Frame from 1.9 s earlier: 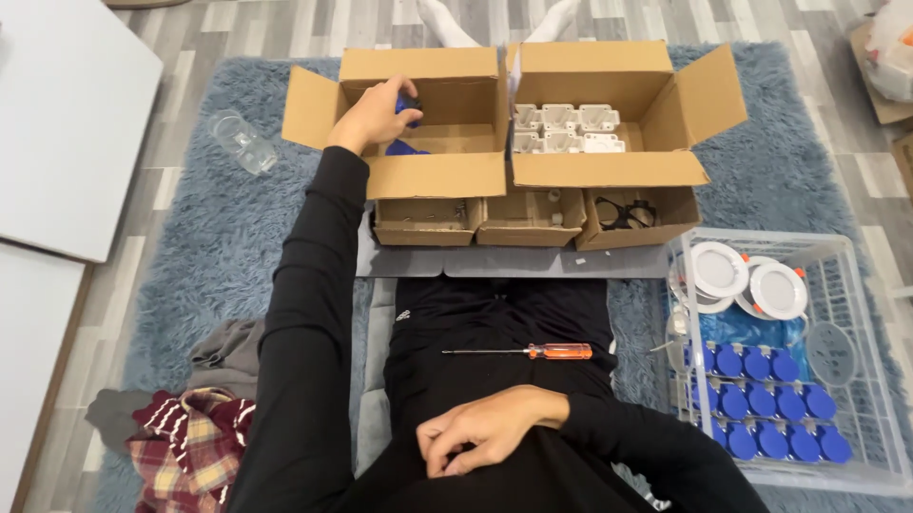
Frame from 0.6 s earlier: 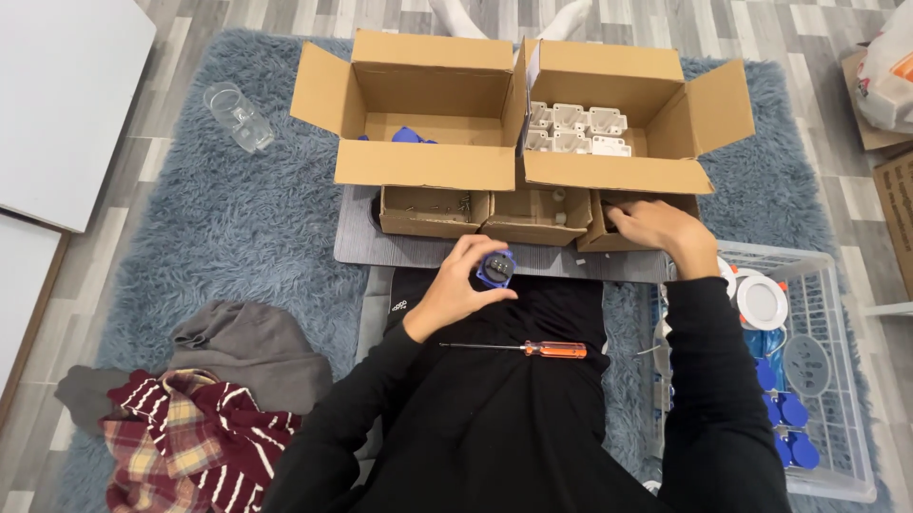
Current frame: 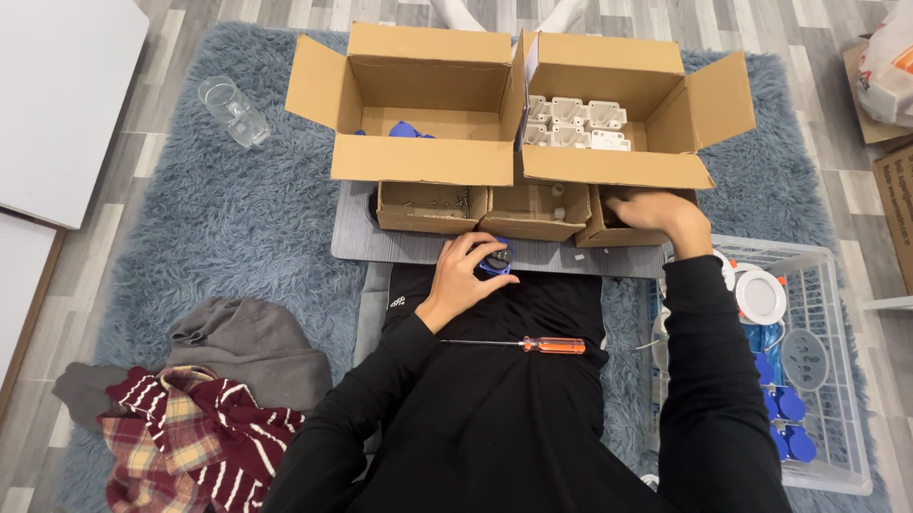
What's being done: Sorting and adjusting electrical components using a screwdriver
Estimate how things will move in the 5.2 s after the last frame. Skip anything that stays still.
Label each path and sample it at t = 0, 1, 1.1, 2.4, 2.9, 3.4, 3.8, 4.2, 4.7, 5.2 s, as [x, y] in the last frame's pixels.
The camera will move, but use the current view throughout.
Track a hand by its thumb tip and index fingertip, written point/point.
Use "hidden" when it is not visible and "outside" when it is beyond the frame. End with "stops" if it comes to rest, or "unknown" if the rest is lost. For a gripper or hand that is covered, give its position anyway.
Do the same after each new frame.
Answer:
black rubber gasket: hidden hidden hidden [522, 287] [516, 288] [511, 256] stops
left hand: [517, 279]/[504, 247] [514, 276]/[507, 244] [514, 276]/[507, 244] [510, 285]/[514, 283] [503, 282]/[507, 283] [498, 262]/[500, 263] [494, 254]/[496, 256] [497, 258]/[499, 259] [497, 263]/[493, 265] [506, 273]/[491, 254]
right hand: [604, 197]/[625, 204] [625, 210]/[638, 205] [623, 210]/[637, 205] [535, 295]/[533, 288] [527, 295]/[527, 287] [526, 264]/[523, 261] [521, 256]/[518, 254] [520, 257]/[518, 256] [519, 265]/[518, 265] [521, 267]/[518, 265]

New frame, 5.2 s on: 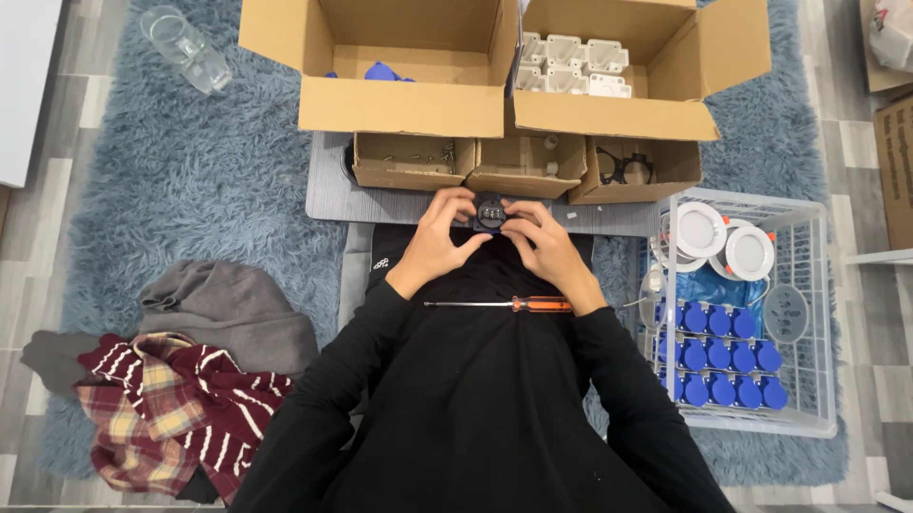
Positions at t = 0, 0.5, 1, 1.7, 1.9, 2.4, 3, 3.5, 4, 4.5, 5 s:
blue socket with flip lid: [489, 215] [485, 214] [486, 211] [470, 216] [466, 218] [458, 215] [462, 212] [460, 222] [487, 262] stops
black rubber gasket: [489, 214] [486, 214] [487, 212] [475, 217] [472, 219] [462, 215] [468, 212] [471, 224] hidden hidden hidden
white plastic socket housing: [608, 56] [608, 56] [608, 56] [608, 56] [608, 56] [602, 49] [642, 5] [559, 199] [507, 254] [513, 264] [506, 268]
left hand: [489, 234]/[473, 214] [492, 235]/[473, 199] [491, 234]/[471, 198] [478, 237]/[469, 193] [478, 239]/[467, 194] [468, 242]/[462, 188] [465, 224]/[464, 178] [470, 253]/[453, 200] [494, 284]/[498, 249] stops
right hand: [505, 228]/[502, 226] [503, 228]/[500, 228] [498, 229]/[498, 227] [600, 48]/[606, 54] [595, 51]/[614, 69] [637, 72]/[616, 51] [651, 37]/[648, 21] [562, 224]/[565, 213] [497, 275]/[509, 245] [496, 278]/[511, 226] [494, 280]/[506, 235]

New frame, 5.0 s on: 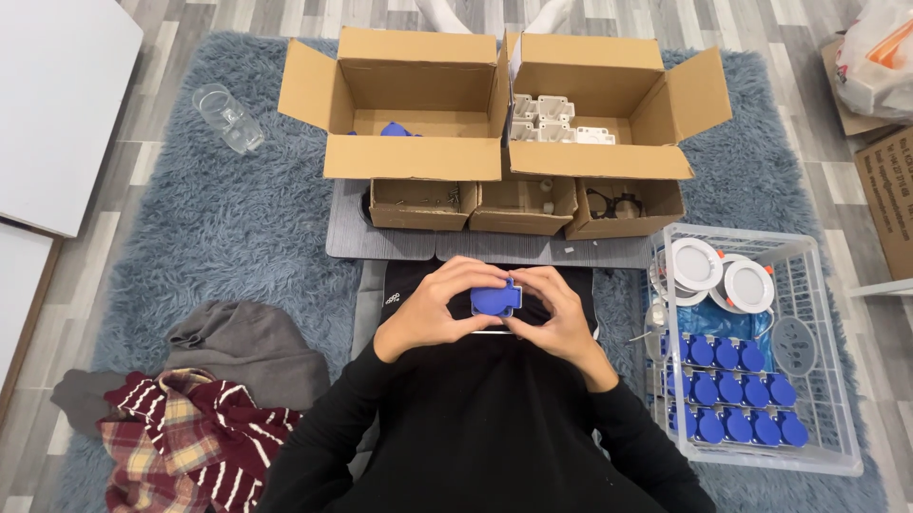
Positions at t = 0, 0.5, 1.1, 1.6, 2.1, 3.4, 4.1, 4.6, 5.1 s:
blue socket with flip lid: [495, 299] [485, 299] [472, 293] [459, 280] [460, 278] [460, 281] [455, 275] stops
white plastic socket housing: [511, 295] [489, 279] [477, 272] [479, 269] [482, 275] [485, 280] [481, 274] stops
small white round cap: [545, 185] [545, 185] [545, 185] hidden hidden hidden [519, 248] [492, 271] [490, 273]
left hand: [503, 322]/[505, 286] [498, 301]/[499, 261] [490, 286]/[489, 258] [481, 276]/[472, 253] [479, 271]/[473, 259] [479, 273]/[477, 262] [475, 265]/[473, 256] stops
right hand: [502, 317]/[511, 274] [492, 315]/[502, 278] [488, 320]/[491, 273] [502, 201]/[507, 199] [477, 183]/[501, 191] [532, 200]/[535, 191] [514, 257]/[508, 244] [497, 276]/[490, 263] [499, 282]/[492, 272]

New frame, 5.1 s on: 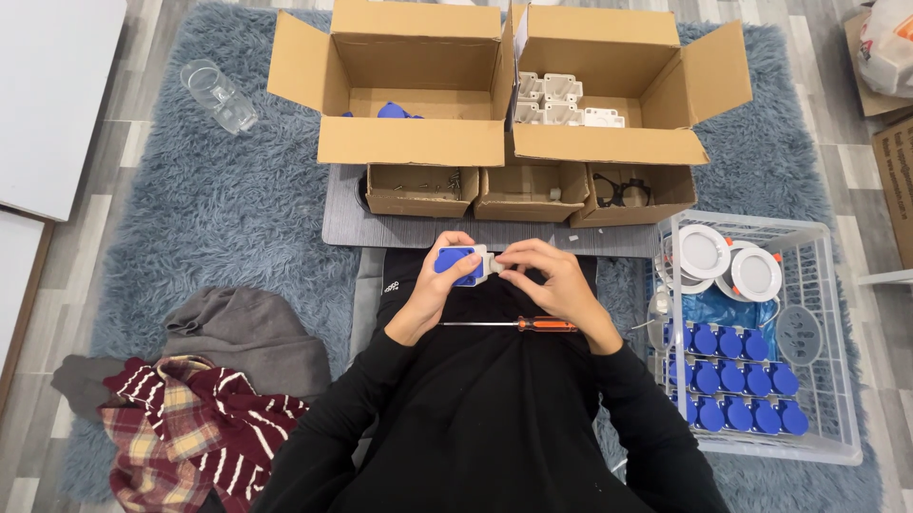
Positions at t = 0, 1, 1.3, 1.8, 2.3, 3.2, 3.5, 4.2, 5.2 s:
blue socket with flip lid: [458, 264] [484, 274] [496, 282] [474, 248] [498, 244] [495, 238] [492, 239] [495, 244] [496, 236]
orange-handled screwdriver: [519, 323] [519, 323] [519, 323] [519, 323] [519, 323] [517, 326] [517, 319] [564, 226] [514, 183]
left hand: [478, 255]/[471, 244] [518, 281]/[489, 248] [527, 289]/[500, 251] [500, 252]/[486, 231] [504, 263]/[499, 226] [509, 266]/[494, 218] [511, 265]/[491, 214] [506, 266]/[499, 223] [453, 204]/[440, 175]
right hand: [505, 272]/[498, 261] [511, 256]/[509, 264] [522, 250]/[509, 268] [500, 295]/[509, 302] [483, 482]/[506, 463] [551, 347]/[552, 313] [551, 332]/[548, 314] [618, 227]/[644, 203] [536, 179]/[556, 156]

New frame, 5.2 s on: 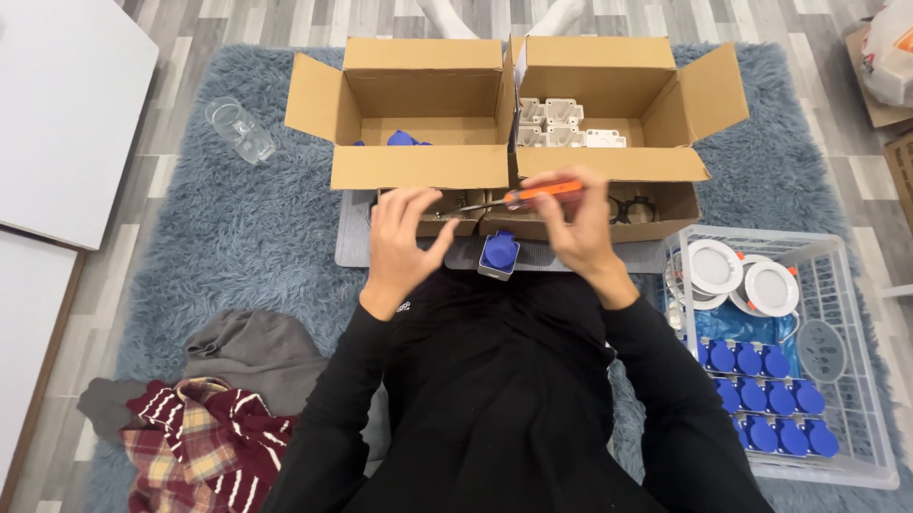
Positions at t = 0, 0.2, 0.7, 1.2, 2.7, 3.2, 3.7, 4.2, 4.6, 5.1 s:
orange-handled screwdriver: [514, 198] [536, 191] [548, 191] [550, 195] [560, 192] [542, 199] [540, 201] stops
small metal screw: hidden [440, 207] [449, 203] [447, 210] [514, 236] stops
left hand: [457, 220]/[443, 192] [448, 210]/[439, 189] [447, 207]/[449, 199] [450, 208]/[452, 206] [513, 274]/[500, 240] stops
right hand: [535, 193]/[553, 171] [578, 182]/[599, 163] [596, 181]/[614, 164] [601, 184]/[619, 167] [573, 176]/[598, 128] [554, 199]/[555, 136] [539, 192]/[539, 139] [520, 189]/[538, 136] [558, 204]/[537, 139] [514, 184]/[532, 135]

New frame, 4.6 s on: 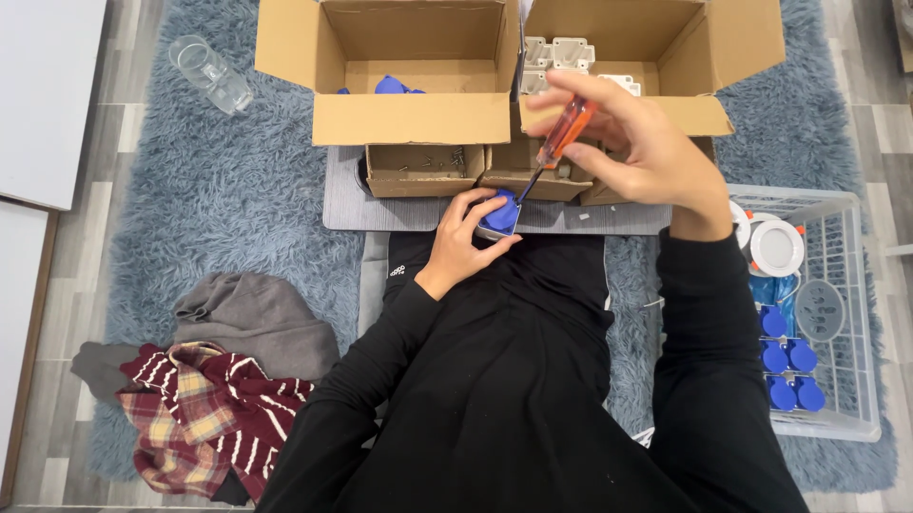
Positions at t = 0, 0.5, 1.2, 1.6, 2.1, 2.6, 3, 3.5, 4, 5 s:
right hand: [573, 158]/[553, 81] [523, 135]/[547, 75] [519, 141]/[528, 73] [561, 153]/[521, 90] [514, 151]/[523, 81] [539, 159]/[519, 90] [539, 151]/[527, 68] [518, 139]/[526, 81] [550, 162]/[520, 101] [535, 155]/[550, 96]

